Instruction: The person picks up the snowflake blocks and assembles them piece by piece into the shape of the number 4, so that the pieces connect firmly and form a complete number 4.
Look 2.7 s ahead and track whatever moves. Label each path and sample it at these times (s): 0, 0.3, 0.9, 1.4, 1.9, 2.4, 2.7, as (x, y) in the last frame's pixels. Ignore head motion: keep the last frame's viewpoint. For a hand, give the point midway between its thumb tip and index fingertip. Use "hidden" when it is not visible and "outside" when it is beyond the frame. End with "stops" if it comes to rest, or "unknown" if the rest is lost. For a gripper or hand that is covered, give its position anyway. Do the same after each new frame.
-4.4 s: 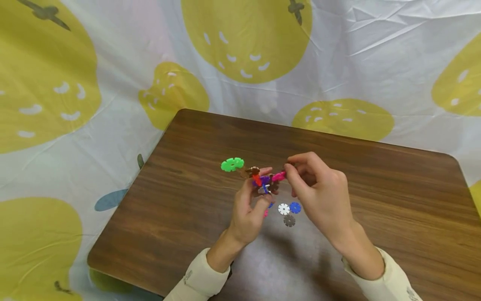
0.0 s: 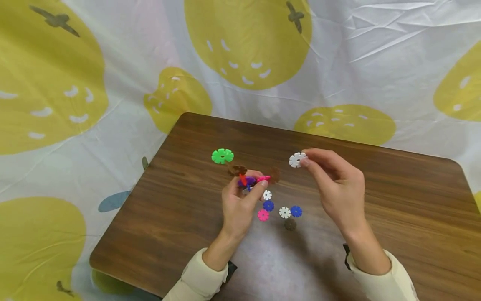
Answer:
white snowflake block: (298, 160) (297, 163) (289, 169) (285, 169) (281, 169) stops
right hand: (302, 159) (302, 162) (294, 167) (289, 169) (286, 167) (302, 171) (306, 189)

